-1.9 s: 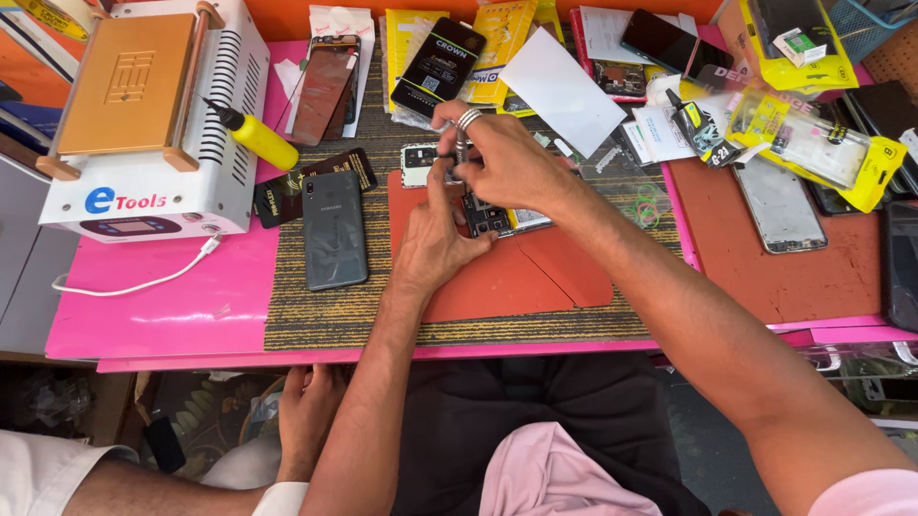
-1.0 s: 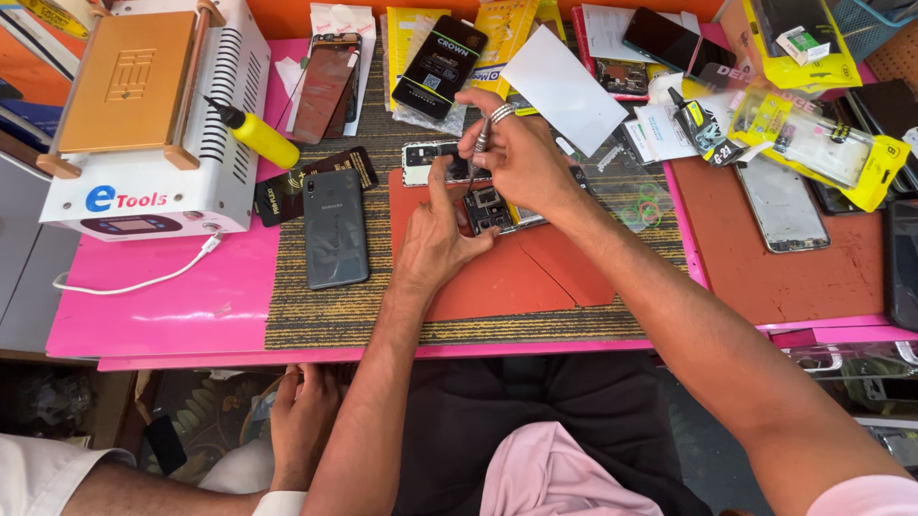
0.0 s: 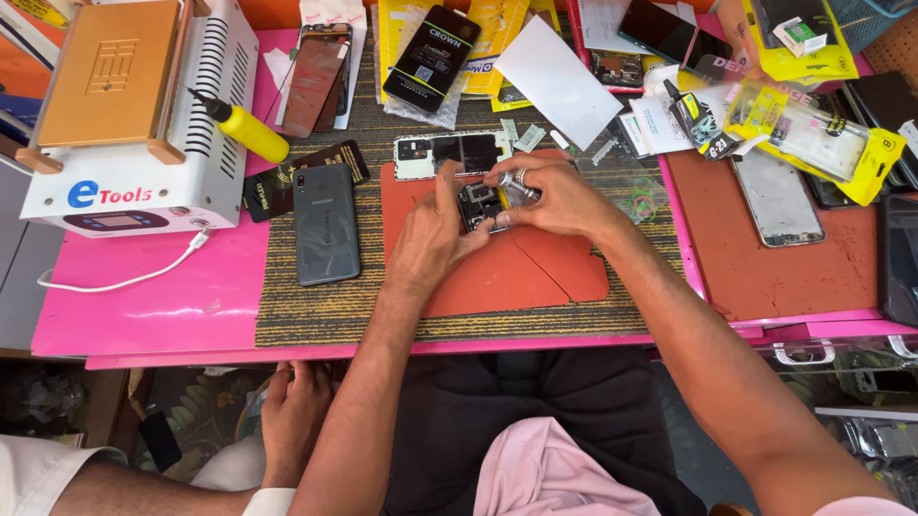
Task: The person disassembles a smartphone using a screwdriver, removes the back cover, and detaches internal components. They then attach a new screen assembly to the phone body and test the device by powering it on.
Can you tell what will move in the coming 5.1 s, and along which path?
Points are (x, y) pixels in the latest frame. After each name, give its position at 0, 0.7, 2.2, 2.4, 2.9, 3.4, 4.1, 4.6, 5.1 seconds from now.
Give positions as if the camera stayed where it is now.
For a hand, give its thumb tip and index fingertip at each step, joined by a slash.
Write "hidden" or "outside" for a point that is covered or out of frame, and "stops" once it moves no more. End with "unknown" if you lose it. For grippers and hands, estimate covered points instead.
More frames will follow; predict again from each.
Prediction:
silver screwdriver: (514, 189) (516, 190) (473, 140) (470, 139) (540, 128) (549, 144) (516, 196) (501, 142) (519, 128)
right hand: (499, 229)/(489, 188) (500, 221)/(490, 190) (472, 117)/(474, 114) (470, 119)/(472, 115) (545, 104)/(566, 60) (563, 117)/(578, 90) (515, 213)/(513, 202) (489, 149)/(499, 147) (515, 130)/(507, 79)

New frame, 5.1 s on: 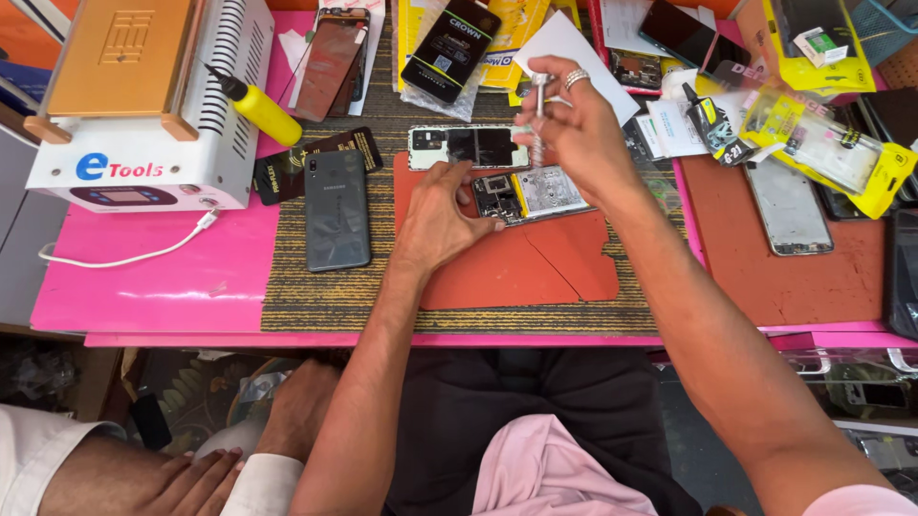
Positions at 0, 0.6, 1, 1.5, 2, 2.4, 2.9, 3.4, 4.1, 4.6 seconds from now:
silver screwdriver: (538, 122) (496, 134) (493, 135) (486, 136) (486, 131) (481, 137) (480, 134) (477, 135) (483, 130) (510, 121)
left hand: (500, 229)/(469, 164) (504, 235)/(479, 174) (503, 235)/(478, 174) (503, 232)/(476, 175) (503, 233)/(476, 176) (502, 233)/(477, 177) (504, 232)/(478, 175) (504, 228)/(476, 184) (507, 222)/(475, 210) (504, 219)/(474, 213)
right hand: (534, 123)/(530, 71) (496, 127)/(498, 95) (491, 128)/(493, 97) (483, 154)/(486, 137) (482, 146)/(475, 91) (473, 146)/(458, 101) (475, 151)/(460, 95) (470, 156)/(456, 91) (478, 147)/(464, 89) (506, 130)/(505, 64)

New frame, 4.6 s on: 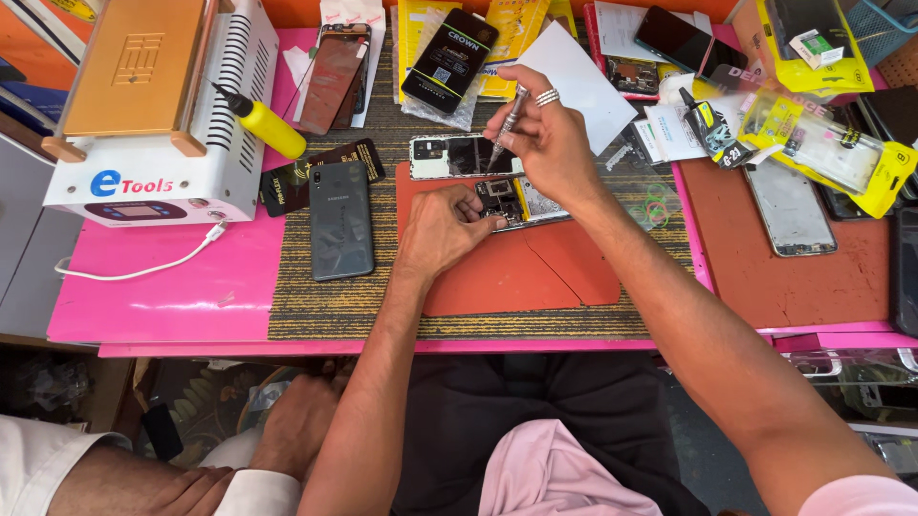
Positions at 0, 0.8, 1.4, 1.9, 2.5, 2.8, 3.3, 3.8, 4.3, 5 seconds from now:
silver screwdriver: (506, 128) (502, 136) (498, 140) (497, 141) (500, 141) (499, 136) (493, 135) (499, 134) (572, 139) (566, 141)
left hand: (503, 224)/(473, 218) (502, 227)/(475, 217) (502, 228)/(475, 217) (502, 227)/(474, 218) (501, 229)/(472, 219) (504, 228)/(473, 217) (501, 221)/(475, 211) (500, 208)/(475, 205) (479, 186)/(479, 195) (434, 148)/(434, 140)
right hand: (503, 137)/(500, 73) (503, 145)/(488, 87) (504, 145)/(481, 94) (485, 152)/(473, 102) (491, 151)/(481, 90) (491, 145)/(474, 82) (480, 149)/(473, 86) (502, 137)/(485, 79) (575, 137)/(602, 103) (567, 141)/(596, 100)

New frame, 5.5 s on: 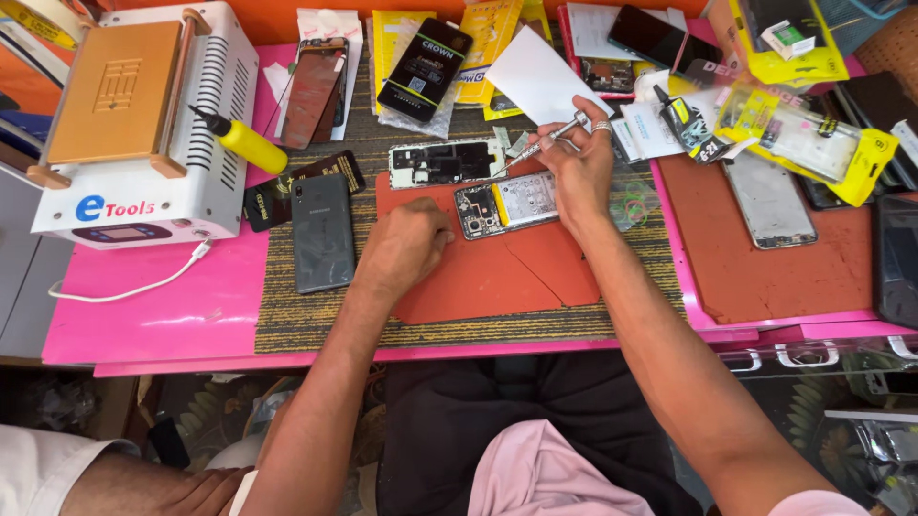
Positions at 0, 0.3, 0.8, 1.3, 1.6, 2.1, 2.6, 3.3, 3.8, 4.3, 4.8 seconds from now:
silver screwdriver: (541, 145) (545, 145) (549, 149) (546, 143) (547, 141) (545, 143) (542, 147) (638, 173) (611, 186) hidden hidden
opened phone body with battery: (512, 204) (512, 204) (512, 204) (512, 204) (512, 204) (512, 204) (512, 204) (511, 216) (511, 213) (503, 222) (503, 222)
white and black phone inner cover: (446, 162) (446, 162) (446, 162) (446, 162) (446, 162) (444, 159) (424, 149) stops
left hand: (447, 234)/(445, 232) (439, 221)/(433, 214) (444, 208)/(441, 208) (450, 181)/(437, 176) (443, 171)/(433, 143) (417, 189)/(405, 126) (401, 188)/(381, 119) (478, 253)/(470, 183) (483, 253)/(471, 209) (483, 255)/(470, 219) (485, 256)/(470, 218)
right hand: (544, 143)/(574, 99) (545, 142)/(575, 101) (548, 146)/(579, 105) (546, 144)/(577, 102) (547, 143)/(578, 102) (547, 137)/(578, 105) (546, 139)/(576, 105) (625, 198)/(624, 155) (602, 193)/(601, 182) (490, 201)/(483, 200) (493, 197)/(482, 202)

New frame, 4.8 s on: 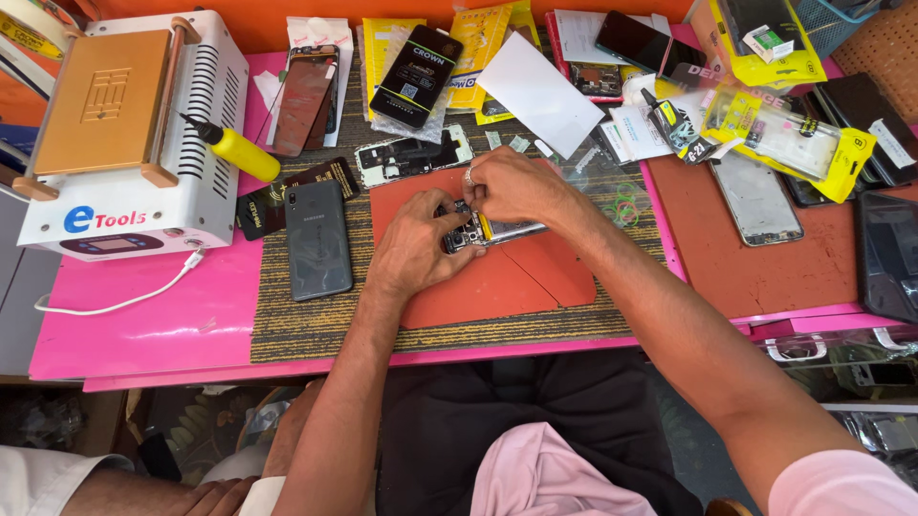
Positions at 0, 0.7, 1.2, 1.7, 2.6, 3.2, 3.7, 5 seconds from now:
opened phone body with battery: (499, 222) (499, 220) (497, 216) (501, 213) (494, 220) (494, 211) (501, 211) (487, 203)
orange-yellow Meetoo packet: (475, 54) (475, 54) (475, 54) (475, 54) (475, 54) (471, 43) (509, 32) (527, 54)
white rectangular sheet: (539, 95) (539, 95) (539, 95) (539, 95) (539, 95) (550, 75) (634, 106) (594, 67)
left hand: (482, 256)/(466, 218) (481, 255)/(467, 219) (476, 253)/(467, 216) (477, 252)/(466, 216) (481, 255)/(466, 218) (478, 253)/(465, 217) (482, 243)/(463, 198) (382, 90)/(377, 90)
right hand: (487, 198)/(476, 202) (488, 200)/(480, 199) (494, 232)/(488, 234) (490, 237)/(485, 233) (487, 228)/(482, 220) (484, 107)/(480, 97) (548, 44)/(550, 27) (470, 135)/(480, 79)

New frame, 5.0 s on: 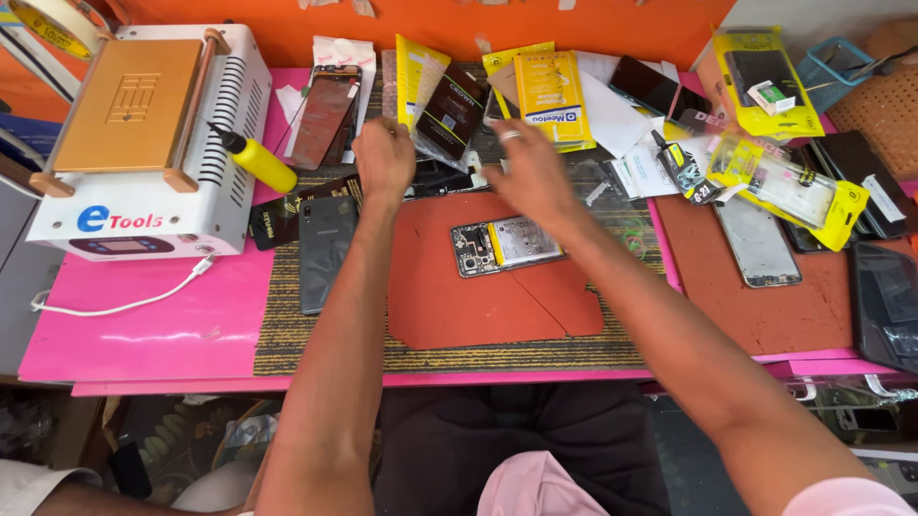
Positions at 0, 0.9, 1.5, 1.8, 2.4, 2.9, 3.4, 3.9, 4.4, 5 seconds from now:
yellow Meetoo screen package: (417, 83) (399, 102) (428, 127) (443, 198) (304, 134) (433, 273) (413, 277) stops
new phone screen assembly: hidden hidden hidden hidden (502, 241) (579, 207) (495, 273) (531, 338) (594, 322) (591, 269)
black Crown box: (450, 113) (459, 102) (469, 119) stops
pinkish bubble wrap sleeve: (390, 83) (417, 91) (413, 100) stops
left hand: (402, 125)/(396, 125) (370, 102)/(374, 110) (443, 202)/(439, 205) (466, 182)/(454, 152) (310, 128)/(317, 82) (425, 249)/(414, 221) (503, 292)/(498, 272) (507, 356)/(540, 296) (521, 319)/(534, 310) (541, 297)/(548, 289)
right hand: (484, 173)/(497, 122) (467, 150)/(461, 112) (491, 184)/(482, 172) (500, 230)/(485, 222) (552, 249)/(547, 234) (619, 240)/(639, 222) (533, 326)/(516, 307) (575, 326)/(553, 274) (616, 335)/(609, 240) (592, 318)/(598, 208)

